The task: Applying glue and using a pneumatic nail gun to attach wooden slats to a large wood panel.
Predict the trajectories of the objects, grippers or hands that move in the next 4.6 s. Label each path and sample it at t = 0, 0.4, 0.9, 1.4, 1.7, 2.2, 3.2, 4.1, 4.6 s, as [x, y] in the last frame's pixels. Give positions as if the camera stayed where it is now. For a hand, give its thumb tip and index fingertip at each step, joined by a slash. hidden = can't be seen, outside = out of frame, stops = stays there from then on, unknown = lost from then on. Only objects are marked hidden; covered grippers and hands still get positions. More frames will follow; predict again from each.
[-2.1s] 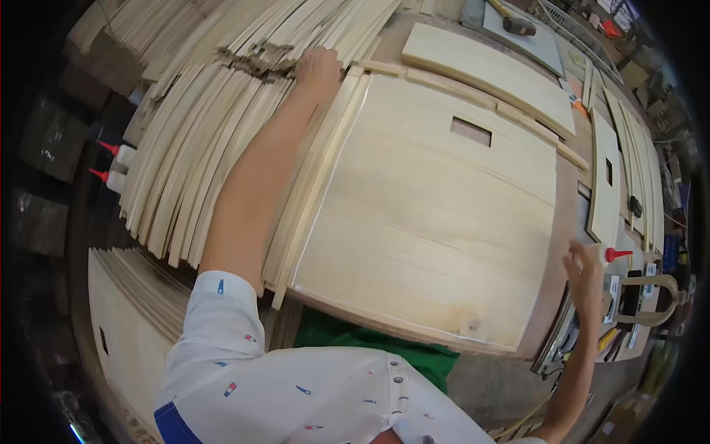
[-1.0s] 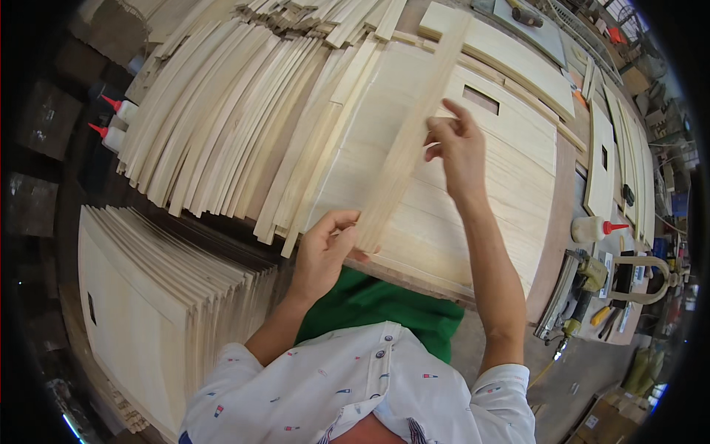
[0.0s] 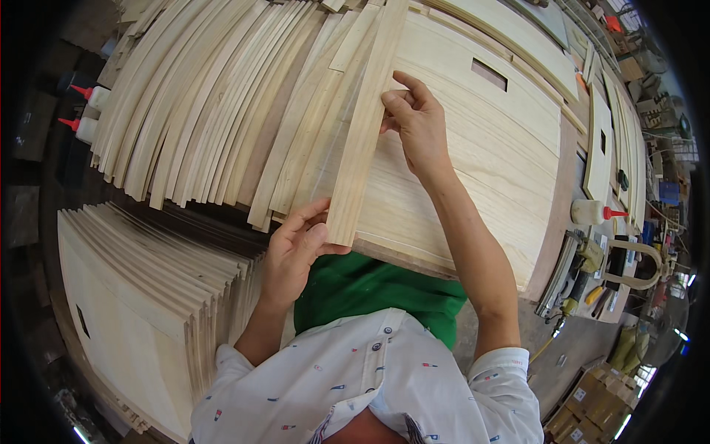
pneumatic nail gun: [577, 273] [577, 273] [577, 273] [577, 273] [577, 273] [577, 273] [572, 281] [553, 72] [448, 10]
straight wooden slat: [367, 120] [361, 118] [369, 113] [353, 119] [349, 116] [339, 113] [340, 107] [345, 117] [347, 113]
left hand: [320, 223]/[329, 199] [314, 228]/[313, 199] [334, 240]/[330, 201] [336, 245]/[324, 210] [329, 235]/[321, 197] [313, 221]/[305, 189] [391, 40]/[382, 29] [382, 40]/[375, 21] [384, 41]/[376, 17]
right hand: [384, 94]/[390, 78] [377, 97]/[384, 84] [387, 83]/[383, 77] [364, 96]/[383, 78] [363, 86]/[379, 72] [388, 95]/[392, 81] [576, 289]/[581, 289] [565, 80]/[565, 92] outside

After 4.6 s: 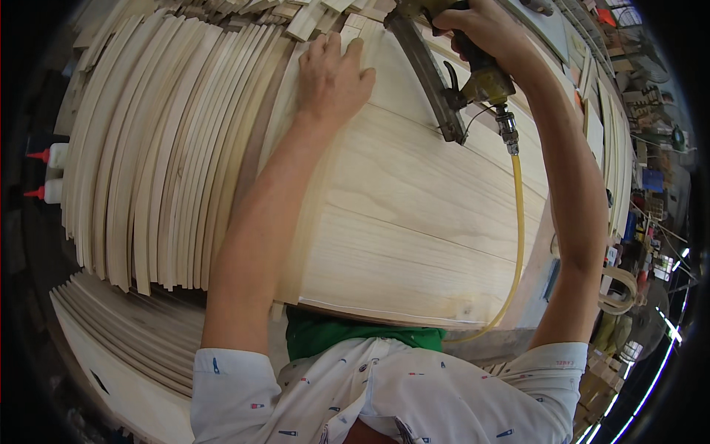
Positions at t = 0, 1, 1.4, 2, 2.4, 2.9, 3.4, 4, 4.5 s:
pneumatic nail gun: [457, 53] [412, 105] [433, 310] [355, 432] [370, 422] [419, 404] [522, 312] [517, 340] [451, 125]
straight wooden slat: [325, 161] [299, 194] [302, 184] [293, 196] [324, 198] [329, 192] [317, 190] stops
left hand: [367, 70]/[358, 39] [348, 72]/[334, 48] [351, 67]/[323, 29] [333, 150]/[319, 97] [358, 132]/[353, 94] [350, 131]/[349, 98] [303, 183]/[295, 150] [287, 237]/[271, 199] [290, 239]/[273, 199]
right hand: [441, 19]/[445, 26] [399, 26]/[404, 27] [510, 228]/[511, 220] [423, 293]/[437, 271] [415, 286]/[424, 262] [474, 290]/[486, 273] [537, 274]/[539, 264] [527, 277]/[532, 268] [448, 53]/[451, 62]

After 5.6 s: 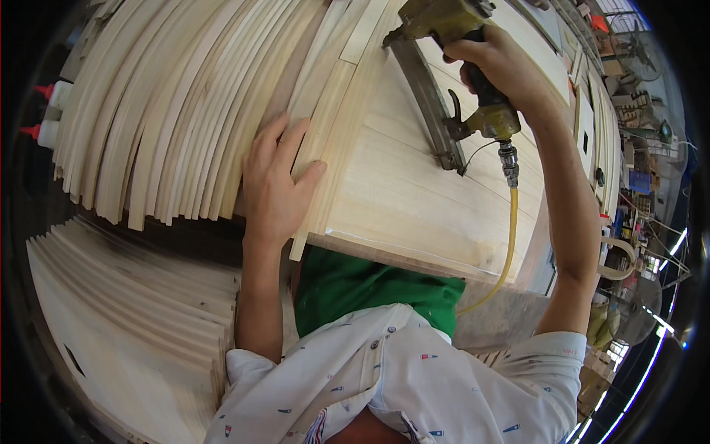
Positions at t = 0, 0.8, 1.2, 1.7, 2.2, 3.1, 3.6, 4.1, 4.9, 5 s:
pneumatic nail gun: [457, 67] [449, 123] [432, 166] [516, 215] [559, 285] [538, 279] [534, 278] [538, 288] stops
curved wooden slat: hidden hidden hidden hidden hidden [270, 58] [487, 63] [486, 57] stops
left hand: [312, 167]/[301, 122] [321, 162]/[303, 119] [318, 154]/[303, 116] [293, 149]/[289, 122] [252, 125]/[249, 111] [216, 85]/[213, 85] [419, 79]/[411, 51] [490, 57]/[495, 50] [480, 53]/[482, 48] [471, 48]/[473, 44]
right hand: [450, 49]/[454, 57] [446, 128]/[456, 128] [431, 185]/[443, 175] [519, 232]/[523, 222] [568, 282]/[565, 283] [548, 276]/[544, 276] [548, 276]/[540, 280] [547, 284]/[539, 287] stops

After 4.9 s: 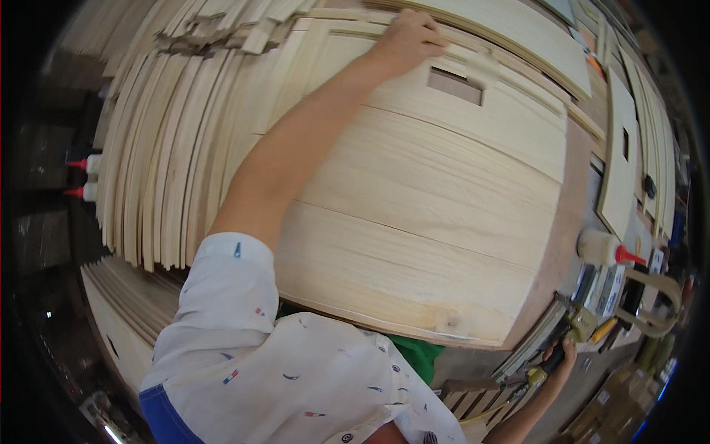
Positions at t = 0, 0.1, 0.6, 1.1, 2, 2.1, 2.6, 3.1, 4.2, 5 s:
pneumatic nail gun: [555, 340] [553, 337] [613, 252] [588, 136] [394, 24] [387, 24] [484, 59] [526, 76] [564, 95] [551, 392]
curved wooden slat: [455, 53] [455, 51] [461, 56] [448, 51] [409, 33] [396, 33] [412, 37] [416, 40] [416, 40] hidden
curved wooden slat: hidden hidden hidden hidden hidden hidden hidden hidden [214, 160] [365, 289]
left hand: [442, 52]/[444, 45] [432, 49]/[434, 42] [421, 44]/[421, 21] [418, 42]/[421, 17] [330, 30]/[323, 27] [331, 30]/[324, 26] [323, 30]/[319, 27] [319, 31]/[310, 31] [216, 135]/[215, 135] [363, 296]/[378, 285]
right hand: [567, 338]/[562, 338] [566, 336]/[562, 336] [620, 259]/[615, 261] [588, 109]/[587, 122] outside/[379, 2] outside/[367, 2] [465, 24]/[479, 38] [530, 63]/[536, 72] [573, 72]/[578, 88] [556, 396]/[558, 393]

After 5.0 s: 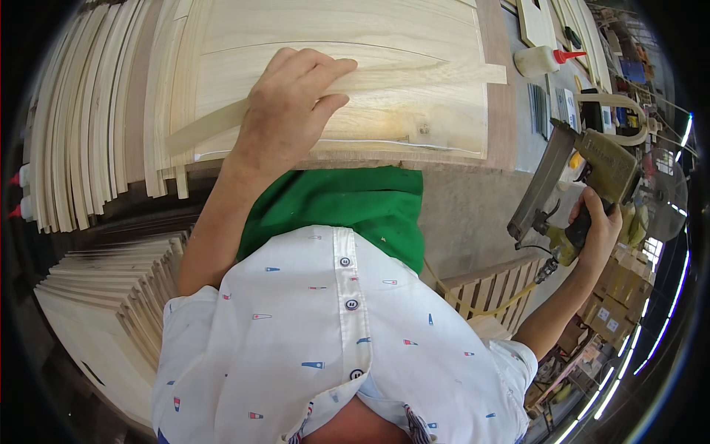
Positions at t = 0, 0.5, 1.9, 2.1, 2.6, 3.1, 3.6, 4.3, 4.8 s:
pneumatic nail gun: [582, 186] [573, 185] [567, 191] [564, 190] [554, 187] [553, 187] [550, 183] [549, 184] [532, 144]
curved wooden slat: [338, 84] [367, 106] [355, 123] [355, 122] [359, 119] [348, 117] [344, 118] [350, 108] [334, 109]
left hand: [338, 101]/[353, 68] [394, 135]/[403, 119] [354, 136]/[371, 113] [353, 137]/[371, 113] [399, 142]/[421, 116] [470, 141]/[477, 135] [471, 143]/[479, 136] [438, 135]/[442, 123] [217, 147]/[211, 117]
right hand: [591, 186]/[589, 187] [583, 181]/[583, 184] [569, 194]/[570, 194] [565, 196]/[567, 195] [554, 197]/[556, 195] [554, 196]/[556, 194] [550, 190]/[553, 189] [556, 188]/[558, 183] [542, 155]/[544, 147]

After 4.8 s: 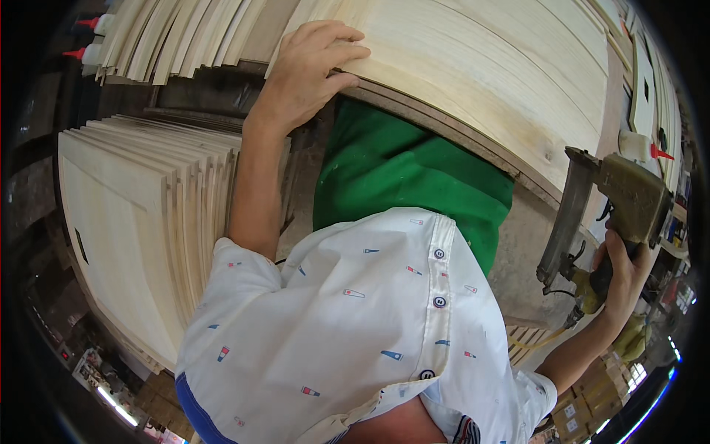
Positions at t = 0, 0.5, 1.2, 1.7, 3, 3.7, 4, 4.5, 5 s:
pneumatic nail gun: [608, 220] [604, 193] [487, 90] [550, 145] [610, 220] [597, 214] [598, 221] [597, 215] [605, 217]
curved wooden slat: [457, 105] [471, 106] [475, 110] [468, 109] [466, 151] stops
left hand: [350, 79]/[361, 49] [368, 78]/[381, 55] [366, 79]/[374, 55] [365, 76]/[377, 50] [304, 82]/[330, 58] [332, 79]/[335, 62] [343, 76]/[349, 58] outside outside
right hand: [612, 231]/[614, 226] [603, 215]/[608, 204] [483, 112]/[494, 95] [541, 161]/[551, 152] [623, 224]/[617, 223] [613, 216]/[608, 217] [611, 223]/[603, 225] [608, 216]/[609, 220] [610, 251]/[614, 253]

